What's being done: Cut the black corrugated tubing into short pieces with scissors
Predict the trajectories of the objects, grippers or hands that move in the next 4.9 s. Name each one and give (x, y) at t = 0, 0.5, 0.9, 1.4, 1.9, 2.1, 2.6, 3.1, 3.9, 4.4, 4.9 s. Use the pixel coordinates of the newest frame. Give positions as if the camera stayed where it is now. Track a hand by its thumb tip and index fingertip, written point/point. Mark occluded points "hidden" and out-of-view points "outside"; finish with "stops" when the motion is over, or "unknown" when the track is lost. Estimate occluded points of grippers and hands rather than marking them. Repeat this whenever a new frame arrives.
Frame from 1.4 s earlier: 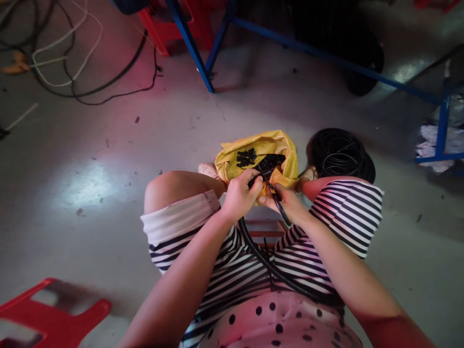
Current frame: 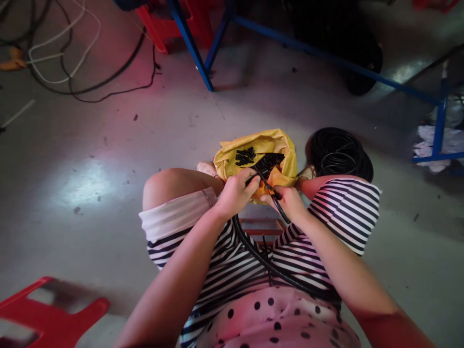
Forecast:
left hand: (258, 178)/(257, 183) (263, 185)/(257, 193) (262, 181)/(255, 190) (258, 182)/(251, 190) (261, 181)/(259, 185) (260, 180)/(255, 188) (258, 177)/(254, 186) (255, 179)/(254, 184) (257, 179)/(256, 184) (262, 186)/(261, 192) (260, 186)/(259, 189)
right hand: (258, 196)/(273, 203) (257, 199)/(269, 197) (260, 196)/(272, 198) (259, 198)/(274, 200) (262, 194)/(281, 198) (262, 194)/(281, 198) (260, 198)/(271, 200) (257, 199)/(267, 199) (258, 198)/(269, 200) (258, 199)/(267, 199) (260, 201)/(278, 208)

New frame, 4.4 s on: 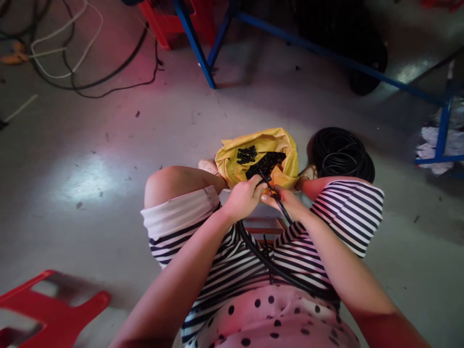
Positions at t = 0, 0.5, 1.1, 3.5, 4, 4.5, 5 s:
right hand: (259, 198)/(268, 198) (261, 200)/(278, 207) (263, 200)/(270, 204) (264, 194)/(271, 196) stops

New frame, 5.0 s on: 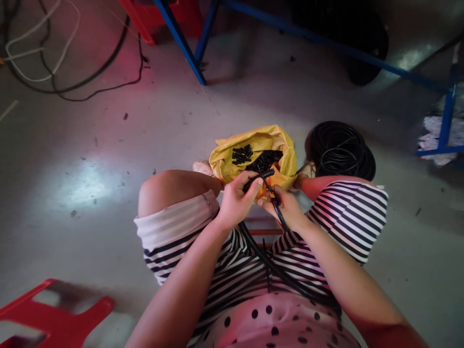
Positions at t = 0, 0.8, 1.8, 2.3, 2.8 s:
left hand: (261, 181)/(261, 180) (262, 185)/(261, 188) (260, 185)/(258, 188) (259, 185)/(257, 191) (264, 190)/(259, 197)
right hand: (260, 203)/(267, 199) (259, 203)/(269, 206) (256, 202)/(270, 206) (257, 204)/(272, 208) (257, 201)/(269, 206)

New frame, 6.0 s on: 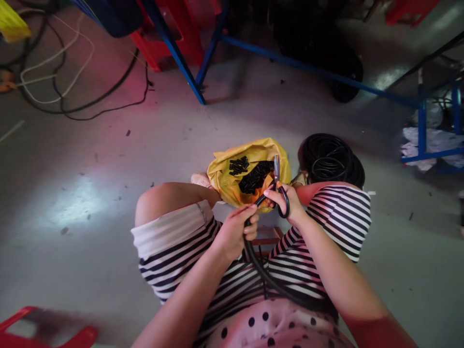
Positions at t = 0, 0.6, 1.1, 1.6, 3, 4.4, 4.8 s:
black-handled scissors: (278, 186) (281, 184) (271, 198) stops
left hand: (261, 205)/(254, 211) (255, 193)/(255, 192) (243, 181)/(244, 178) (246, 184)/(248, 179) (253, 188)/(253, 184) (252, 190)/(255, 188) (245, 188)/(246, 192)
right hand: (262, 191)/(267, 194) (267, 185)/(272, 190) (257, 201)/(267, 204) (255, 206)/(262, 204) (253, 205)/(259, 205) (253, 202)/(267, 207) (255, 204)/(270, 208)

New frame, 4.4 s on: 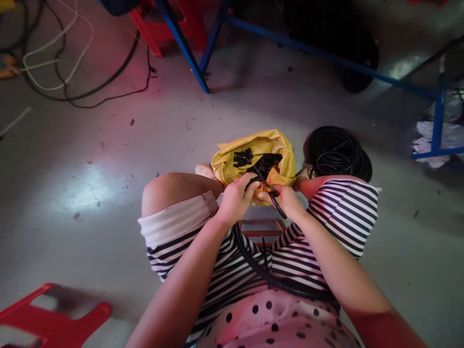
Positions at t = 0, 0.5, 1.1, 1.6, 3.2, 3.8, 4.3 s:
left hand: (257, 183)/(259, 180) (249, 180)/(250, 185) (253, 182)/(251, 178) (251, 183)/(246, 183) (255, 186)/(250, 186) (257, 177)/(256, 178) (258, 187)/(262, 186)

